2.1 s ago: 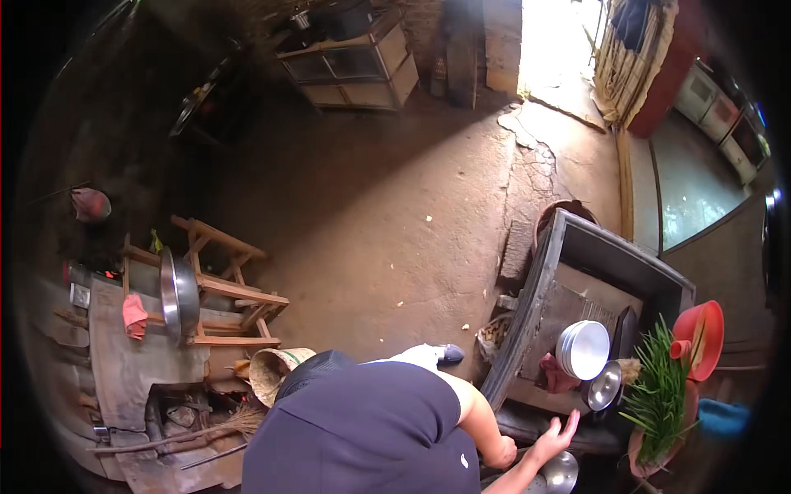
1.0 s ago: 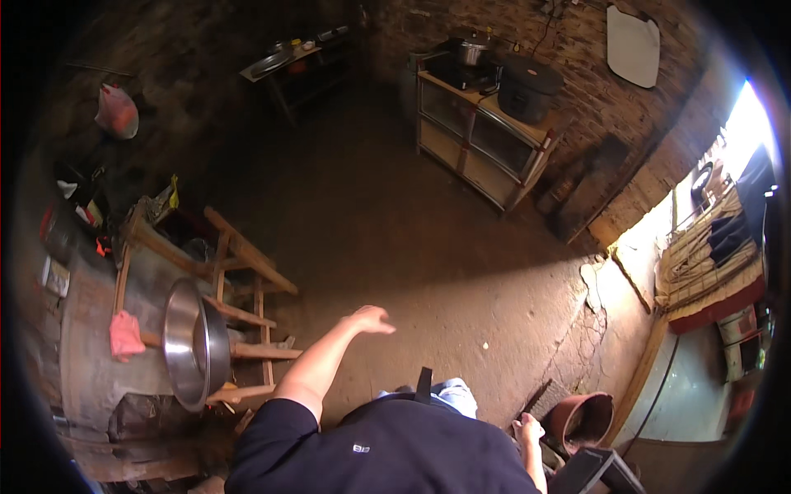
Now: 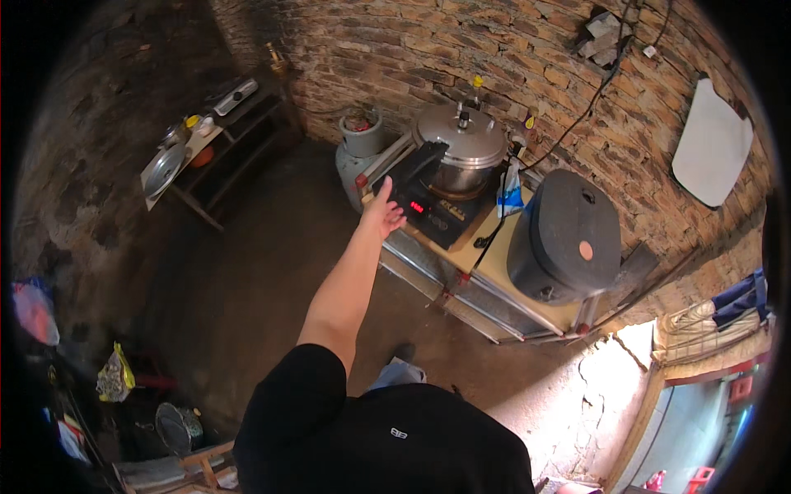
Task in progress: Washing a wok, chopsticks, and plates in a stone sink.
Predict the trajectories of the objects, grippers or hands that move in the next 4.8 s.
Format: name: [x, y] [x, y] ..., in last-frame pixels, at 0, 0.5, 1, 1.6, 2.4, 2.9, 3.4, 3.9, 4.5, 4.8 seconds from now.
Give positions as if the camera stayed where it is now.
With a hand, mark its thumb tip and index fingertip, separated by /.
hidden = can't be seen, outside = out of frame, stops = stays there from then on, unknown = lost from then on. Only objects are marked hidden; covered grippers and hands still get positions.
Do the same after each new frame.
left hand: [387, 181]/[385, 197] [369, 195]/[382, 204] [444, 312]/[446, 320] [478, 317]/[461, 329] outside outside unknown
right hand: [518, 422]/[523, 425] [509, 444]/[510, 444] [491, 466]/[494, 464] [468, 492]/[469, 490] outside outside unknown

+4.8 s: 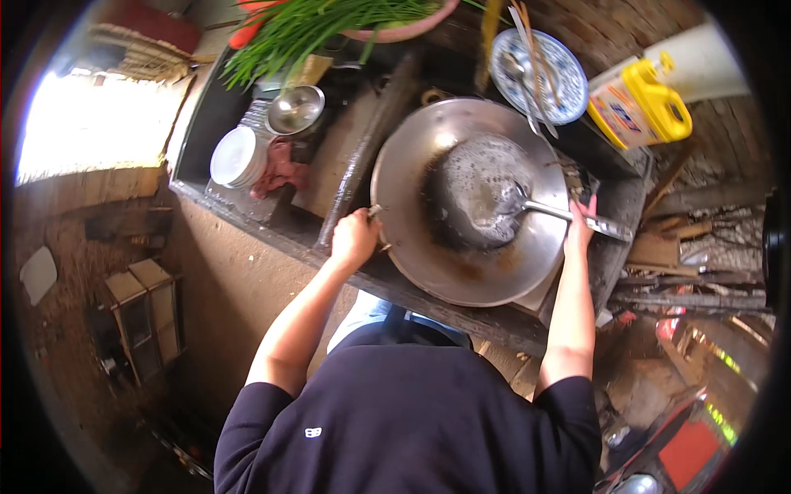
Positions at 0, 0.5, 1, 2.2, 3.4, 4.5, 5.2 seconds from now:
large steel wok: [470, 203] [473, 205] [473, 204] [459, 197] stops
metal spatula: [559, 214] [556, 190] [549, 195] stops
steel wool scrubber: hidden hidden hidden [473, 264] [445, 275] [473, 262] [455, 268]
left hand: [375, 224]/[365, 215] [380, 223]/[371, 222] [374, 220]/[364, 220] [391, 215]/[383, 209] stops
right hand: [569, 201]/[587, 193] [567, 179]/[587, 170] [498, 287]/[505, 272] [486, 261]/[488, 261] [466, 269]/[469, 268] [488, 260]/[490, 260] [474, 257]/[478, 257]

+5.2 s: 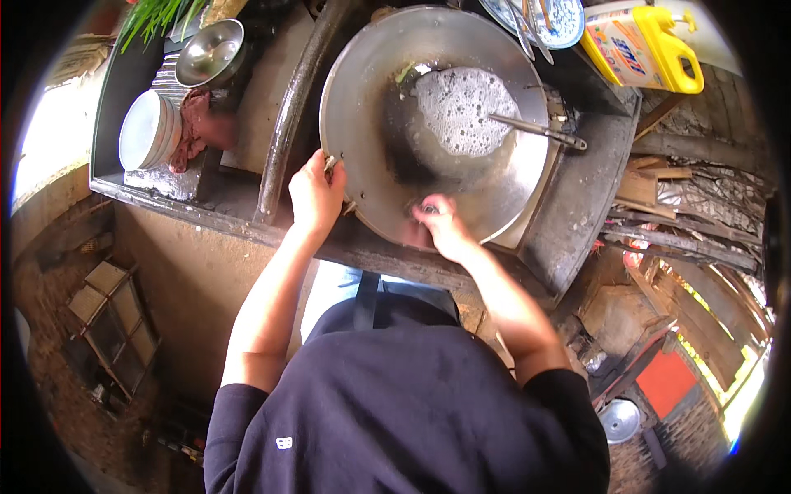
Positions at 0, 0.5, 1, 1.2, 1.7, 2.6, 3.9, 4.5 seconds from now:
large steel wok: [434, 127] [435, 126] [441, 126] [440, 126] [445, 125] [440, 121] [428, 127] [436, 91]
steel wool scrubber: [423, 211] [422, 208] [472, 173] [503, 154] [513, 162] [418, 98] [445, 111] [150, 62]
left hand: [341, 164]/[333, 158] [339, 163]/[332, 155] [340, 163]/[330, 155] [336, 165]/[327, 157] [337, 164]/[328, 159] [339, 160]/[331, 154] [347, 159]/[337, 158] [357, 160]/[351, 161]
right hand: [445, 198]/[449, 198] [443, 205]/[445, 201] [466, 182]/[472, 174] [481, 165]/[490, 157] [476, 171]/[482, 161] [415, 123]/[407, 100] [456, 131]/[448, 111] [157, 65]/[151, 49]

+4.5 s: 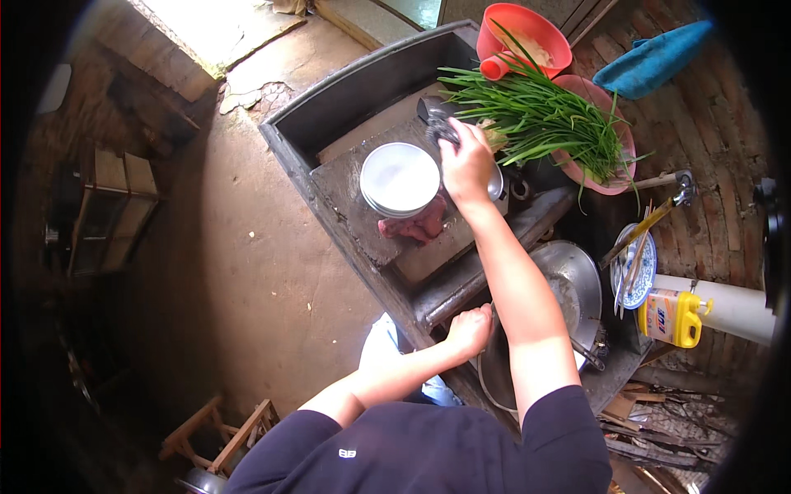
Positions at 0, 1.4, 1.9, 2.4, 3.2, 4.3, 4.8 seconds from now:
large steel wok: [562, 309] [536, 324] [538, 324] [557, 388] [543, 327] [541, 320] [541, 320]
metal spatula: [586, 353] [575, 341] [589, 337] [624, 373] [589, 341] stops
bunch of wooden chopsticks: [638, 251] [638, 251] [638, 251] [638, 251] [638, 251] [640, 228] [570, 313]
left hand: [488, 319]/[483, 317] [476, 310]/[469, 298] [474, 305]/[465, 297] [485, 336]/[471, 332] [489, 294]/[478, 284] [510, 339]/[513, 324] [580, 275]/[583, 276]
right hand: [446, 140]/[453, 122] [587, 334]/[583, 331] [610, 332]/[605, 329] [649, 361]/[644, 365] [611, 348]/[607, 344] [630, 247]/[632, 246] [554, 330]/[555, 332]

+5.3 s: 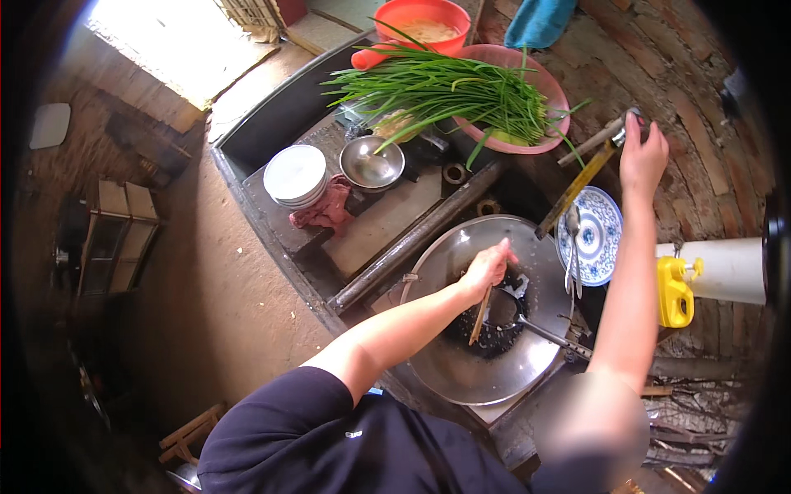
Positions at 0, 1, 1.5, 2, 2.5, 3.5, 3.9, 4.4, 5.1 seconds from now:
bunch of wooden chopsticks: [483, 309] [478, 286] [488, 299] [497, 274] [505, 251] [495, 243] [498, 251] [502, 289] [504, 290]
left hand: [504, 243]/[509, 259] [502, 239]/[519, 246] [503, 242]/[517, 248] [503, 241]/[519, 247] [494, 233]/[504, 238] [497, 246]/[515, 248] [485, 247]/[498, 261] [515, 258]/[521, 252] [515, 266]/[518, 266]
right hand: [620, 120]/[641, 123] [495, 248]/[508, 242] [503, 244]/[514, 239] [517, 241]/[531, 243] [495, 273]/[509, 260] [499, 245]/[505, 238] [491, 264]/[492, 262] [487, 282]/[487, 291] [509, 298]/[511, 294]

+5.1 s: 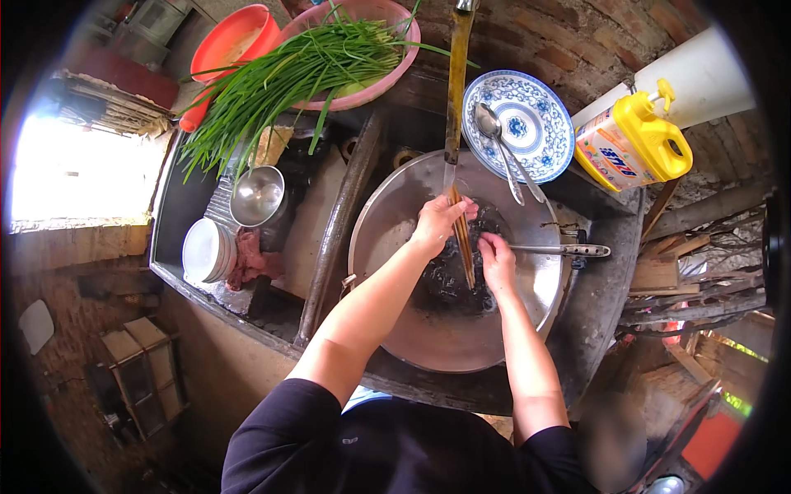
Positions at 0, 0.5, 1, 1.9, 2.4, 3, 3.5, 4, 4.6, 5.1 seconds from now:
bunch of wooden chopsticks: [462, 237] [455, 248] [455, 230] [431, 269] [428, 272] [438, 271] [438, 277] [427, 274] [467, 222] [458, 218]
pair of metal spoons: [504, 151] [504, 151] [503, 142] [441, 231] [440, 226] [448, 226] [452, 233] [440, 232] [447, 201] [438, 197]
left hand: [465, 204]/[470, 202] [458, 198]/[463, 197] [436, 174]/[445, 179] [441, 221]/[443, 228] [442, 226]/[446, 232] [453, 227]/[461, 226] [464, 230]/[457, 234] [451, 228]/[442, 231] [458, 236]/[429, 204] [456, 234]/[419, 203]
right hand: [481, 238]/[483, 233] [440, 178]/[443, 174] [517, 152]/[532, 149] [463, 216]/[463, 227] [445, 205]/[443, 197] [466, 190]/[467, 190] [450, 194]/[453, 193] [441, 195]/[449, 188] [456, 184]/[453, 182] [445, 200]/[441, 185]

